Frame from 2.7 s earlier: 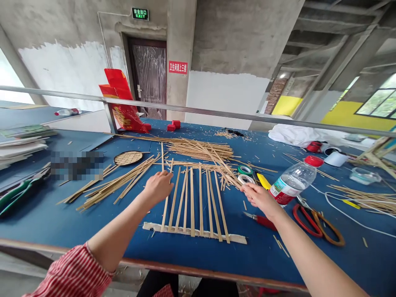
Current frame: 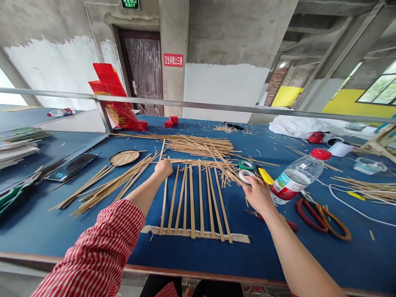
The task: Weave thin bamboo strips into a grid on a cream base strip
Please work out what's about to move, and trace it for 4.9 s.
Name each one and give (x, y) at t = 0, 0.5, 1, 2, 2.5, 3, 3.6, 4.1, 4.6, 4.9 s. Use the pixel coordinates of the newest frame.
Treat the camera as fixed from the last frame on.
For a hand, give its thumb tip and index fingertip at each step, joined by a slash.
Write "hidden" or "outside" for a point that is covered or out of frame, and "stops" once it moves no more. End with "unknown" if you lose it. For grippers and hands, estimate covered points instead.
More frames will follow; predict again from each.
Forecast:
thin bamboo weaving strip: (230, 167) (221, 160) stops
right hand: (246, 185)/(243, 178) (221, 182)/(223, 188) (218, 184)/(221, 188) (166, 217)/(163, 218) (166, 212)/(163, 216) (177, 230)/(171, 228) (178, 246)/(168, 227) (175, 249)/(166, 234) (172, 250)/(162, 237) (172, 250)/(162, 235)

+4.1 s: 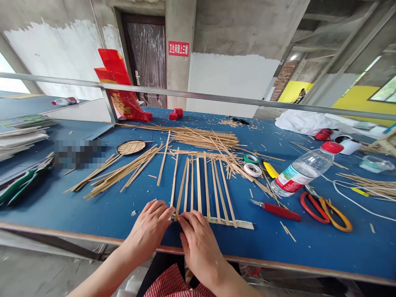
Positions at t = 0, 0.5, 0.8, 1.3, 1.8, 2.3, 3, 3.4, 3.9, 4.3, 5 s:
left hand: (171, 218)/(177, 215) (171, 219)/(176, 215) (171, 226)/(183, 208) (174, 223)/(185, 208) (179, 219)/(189, 216) (182, 221)/(191, 210) (206, 205)/(213, 197) (199, 191)/(210, 192) (227, 231)/(237, 216) (225, 246)/(237, 221) (220, 199)/(230, 193)
right hand: (184, 231)/(175, 217) (181, 232)/(171, 220) (181, 232)/(172, 219) (199, 225)/(190, 202) (196, 228)/(185, 211) (198, 230)/(189, 211) (199, 233)/(188, 210) (205, 232)/(191, 213) (220, 218)/(212, 197) (218, 202)/(212, 186) (243, 170)/(242, 173)

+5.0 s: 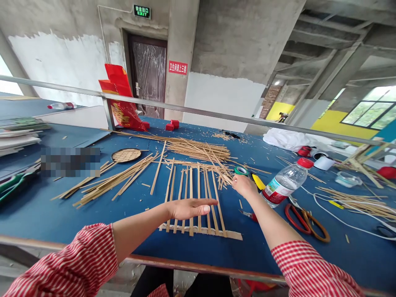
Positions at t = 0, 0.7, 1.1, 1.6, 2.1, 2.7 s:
thin bamboo weaving strip: (220, 163) (216, 157) (210, 157) (219, 163) (229, 169) (238, 178)
left hand: (211, 207)/(220, 202) (167, 166)/(168, 173) (165, 172)/(165, 175) (169, 174)/(167, 171) (177, 166)/(174, 164) (176, 167)/(173, 165)
right hand: (233, 181)/(233, 184) (222, 173)/(221, 175) (221, 170)/(220, 172) (232, 183)/(230, 184) (238, 188)/(240, 197) (248, 192)/(254, 203)

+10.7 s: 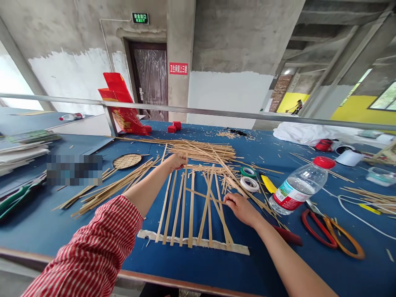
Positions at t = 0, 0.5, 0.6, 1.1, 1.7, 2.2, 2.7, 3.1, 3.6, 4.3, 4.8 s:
thin bamboo weaving strip: (209, 198) (206, 199) (206, 201) (205, 203) (204, 203) (201, 202) (199, 202) (198, 202) (189, 209) (185, 213) (191, 213)
slim bamboo strip: (184, 199) (185, 201) (186, 202) (181, 207) stops
flat tan bamboo strip: (217, 208) (217, 208) (217, 208) (217, 208) (217, 208) (217, 208) (217, 208) (217, 208) (217, 208) (195, 223) (200, 205)
left hand: (190, 161)/(189, 162) (191, 164)/(191, 164) (190, 166)/(189, 167) (184, 176)/(181, 174) (182, 181)/(182, 184) (181, 193)/(180, 193) (177, 196)/(175, 193) (176, 201)/(172, 197) (166, 209)/(166, 208) (151, 210)/(155, 212) (151, 209)/(155, 213)
right hand: (227, 200)/(225, 205) (224, 200)/(222, 206) (222, 201)/(221, 208) (222, 202)/(221, 207) (221, 205)/(221, 208) (219, 204)/(219, 209) (224, 205)/(221, 207) (232, 208)/(231, 211) (212, 208)/(205, 209) (202, 208)/(195, 211) (208, 204)/(203, 209)

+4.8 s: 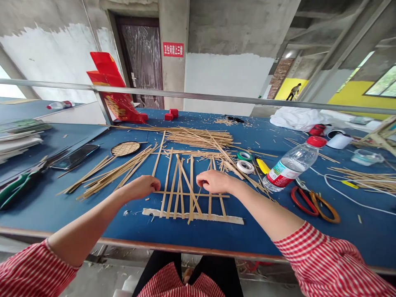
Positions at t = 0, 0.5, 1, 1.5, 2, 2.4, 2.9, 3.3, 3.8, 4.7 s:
flat tan bamboo strip: (201, 181) (209, 185) (214, 185) (214, 186) (215, 185) (214, 187) (214, 188) (216, 187) stops
left hand: (153, 191)/(157, 194) (190, 207)/(197, 201) (202, 236)/(205, 215) (215, 241)/(218, 215) (219, 245)/(218, 220) (220, 248)/(222, 221) (224, 250)/(224, 220) (223, 247)/(225, 221) (221, 235)/(220, 226) (192, 189)/(195, 189)
right hand: (207, 184)/(202, 189) (212, 180)/(211, 185) (216, 183)/(213, 186) (215, 184)/(212, 187) (215, 182)/(211, 184) (213, 186)/(209, 186) (213, 185)/(208, 182) (228, 211)/(216, 208) (225, 227)/(214, 215) (224, 223)/(214, 220)

